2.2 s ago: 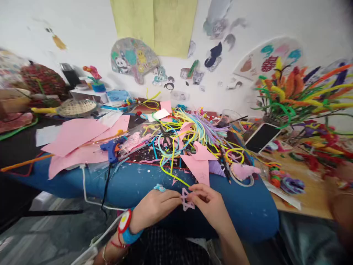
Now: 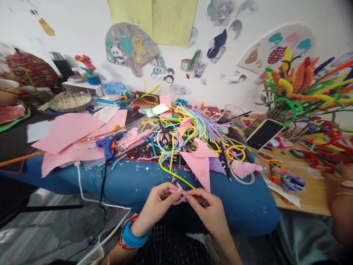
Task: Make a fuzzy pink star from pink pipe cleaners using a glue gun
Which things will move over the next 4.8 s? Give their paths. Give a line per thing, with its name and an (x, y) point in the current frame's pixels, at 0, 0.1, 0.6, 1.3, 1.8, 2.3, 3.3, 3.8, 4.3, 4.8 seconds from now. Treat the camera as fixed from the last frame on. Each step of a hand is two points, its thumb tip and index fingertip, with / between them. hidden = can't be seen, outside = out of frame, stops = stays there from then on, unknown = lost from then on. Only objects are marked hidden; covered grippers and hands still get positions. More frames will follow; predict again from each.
pink pipe cleaner star: (180, 195) (180, 194) (180, 197) (180, 198) (179, 201) (181, 200) (180, 186) (179, 186) (182, 191) (178, 194)
left hand: (184, 193)/(180, 196) (182, 191)/(179, 191) (183, 190)/(179, 193) (181, 190)/(178, 194) (182, 188)/(179, 192) (183, 189)/(181, 195) (177, 181)/(174, 189) (175, 181)/(174, 190) (176, 187)/(177, 192) (174, 188)/(171, 199)
right hand: (188, 197)/(186, 197) (187, 195)/(186, 196) (184, 191)/(182, 195) (184, 192)/(182, 194) (183, 194)/(181, 196) (184, 192)/(183, 192) (182, 195)/(179, 198) (181, 196)/(177, 202) (180, 191)/(174, 195) (176, 194)/(170, 198)

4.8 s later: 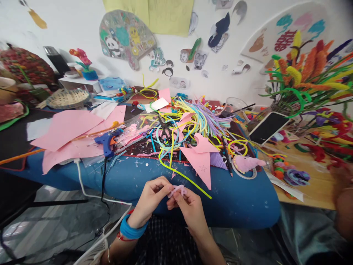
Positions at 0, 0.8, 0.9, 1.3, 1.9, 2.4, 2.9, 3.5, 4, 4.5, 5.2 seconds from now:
left hand: (173, 184)/(170, 195) (175, 189)/(175, 192) (174, 186)/(174, 185) (177, 188)/(172, 182) (179, 200)/(180, 187) (179, 199)/(179, 189) (180, 192)/(181, 195) (175, 185)/(175, 188) (176, 185)/(177, 186) (181, 189)/(177, 182) (178, 184)/(182, 191)
right hand: (175, 191)/(169, 194) (179, 189)/(175, 188) (178, 191)/(176, 189) (181, 189)/(180, 187) (184, 186)/(182, 186) (182, 188)/(180, 188) (182, 188)/(183, 183) (181, 189)/(179, 186) (183, 192)/(181, 184) (186, 188)/(187, 184) (187, 188)/(187, 189)

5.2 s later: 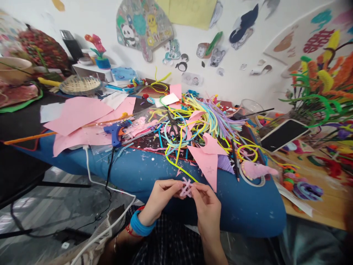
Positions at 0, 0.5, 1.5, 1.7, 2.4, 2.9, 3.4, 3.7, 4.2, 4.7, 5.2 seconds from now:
left hand: (185, 183)/(188, 190) (183, 183)/(187, 181) (186, 193)/(189, 188) (188, 197)/(189, 187) (186, 188)/(185, 182) (186, 182)/(185, 184) (188, 186)/(187, 185) (187, 183)/(186, 185) (187, 180)/(187, 182) (183, 175)/(184, 175) (184, 178)/(181, 180)
right hand: (193, 188)/(193, 188) (191, 188)/(192, 189) (188, 189)/(187, 189) (189, 189)/(188, 188) (189, 190)/(187, 185) (187, 190)/(186, 187) (190, 188)/(189, 185) (191, 187)/(190, 185) (190, 189)/(189, 186) (185, 189)/(190, 181) (186, 188)/(188, 180)

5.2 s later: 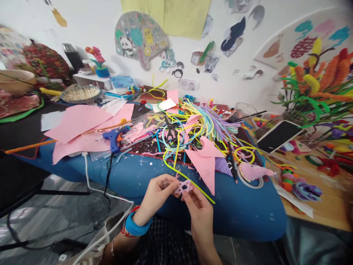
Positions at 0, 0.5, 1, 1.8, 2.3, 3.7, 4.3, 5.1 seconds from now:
pink pipe cleaner star: (184, 188) (183, 188) (182, 189) (180, 192) (173, 188) (119, 169) (91, 149) (92, 146)
blue glue gun: (113, 138) (113, 138) (113, 138) (113, 138) (113, 138) (113, 138) (128, 132) (138, 130)
left hand: (181, 182)/(179, 184) (180, 182)/(178, 183) (177, 184)/(179, 186) (177, 183)/(177, 186) (176, 191)/(173, 179) (116, 167)/(119, 169) (93, 145)/(95, 150) (98, 142)/(98, 149)
right hand: (184, 192)/(186, 184) (187, 188)/(182, 186) (182, 188)/(180, 187) (184, 188)/(180, 188) (176, 182)/(174, 183) (121, 140)/(122, 145) (127, 139)/(128, 133) (131, 128)/(131, 136)

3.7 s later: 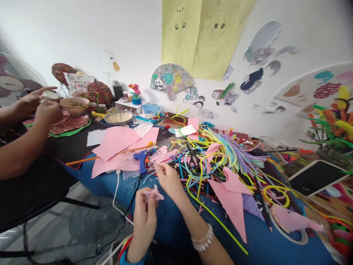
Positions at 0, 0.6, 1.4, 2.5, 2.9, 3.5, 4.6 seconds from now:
pink pipe cleaner star: (154, 194) (127, 168) (128, 166) (145, 180) (147, 180) hidden (147, 180)
blue glue gun: (142, 158) (158, 156) (168, 156) (181, 186) (181, 187) (181, 186) (178, 178)
left hand: (153, 193)/(153, 194) (130, 165)/(130, 170) (133, 163)/(131, 169) (141, 181)/(146, 179) (144, 180)/(149, 181) unknown
right hand: (155, 165)/(154, 169) (158, 163)/(158, 157) (165, 156)/(162, 161) (185, 194)/(169, 198) (186, 195)/(170, 201) (185, 194)/(171, 202) (174, 184)/(170, 189)

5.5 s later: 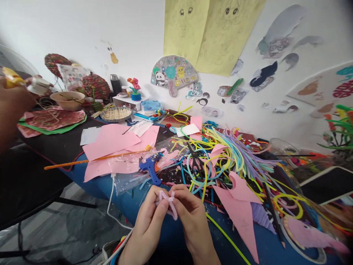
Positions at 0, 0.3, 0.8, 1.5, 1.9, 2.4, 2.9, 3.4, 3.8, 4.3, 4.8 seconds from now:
pink pipe cleaner star: (168, 202) (174, 204) (175, 203) (173, 199) (176, 201) (186, 206) (207, 234) (221, 262) outside outside outside
left hand: (166, 197)/(169, 208) (172, 199)/(174, 209) (176, 196)/(176, 207) (172, 195)/(172, 206) (176, 198)/(178, 208) (185, 205)/(184, 207) (203, 225)/(200, 234) outside/(218, 263) outside outside outside
right hand: (171, 199)/(169, 198) (177, 200)/(174, 201) (179, 201)/(177, 202) (179, 207)/(176, 203) (181, 208)/(179, 204) (192, 211)/(189, 212) (208, 246)/(207, 232) (217, 258)/(217, 264) outside outside outside

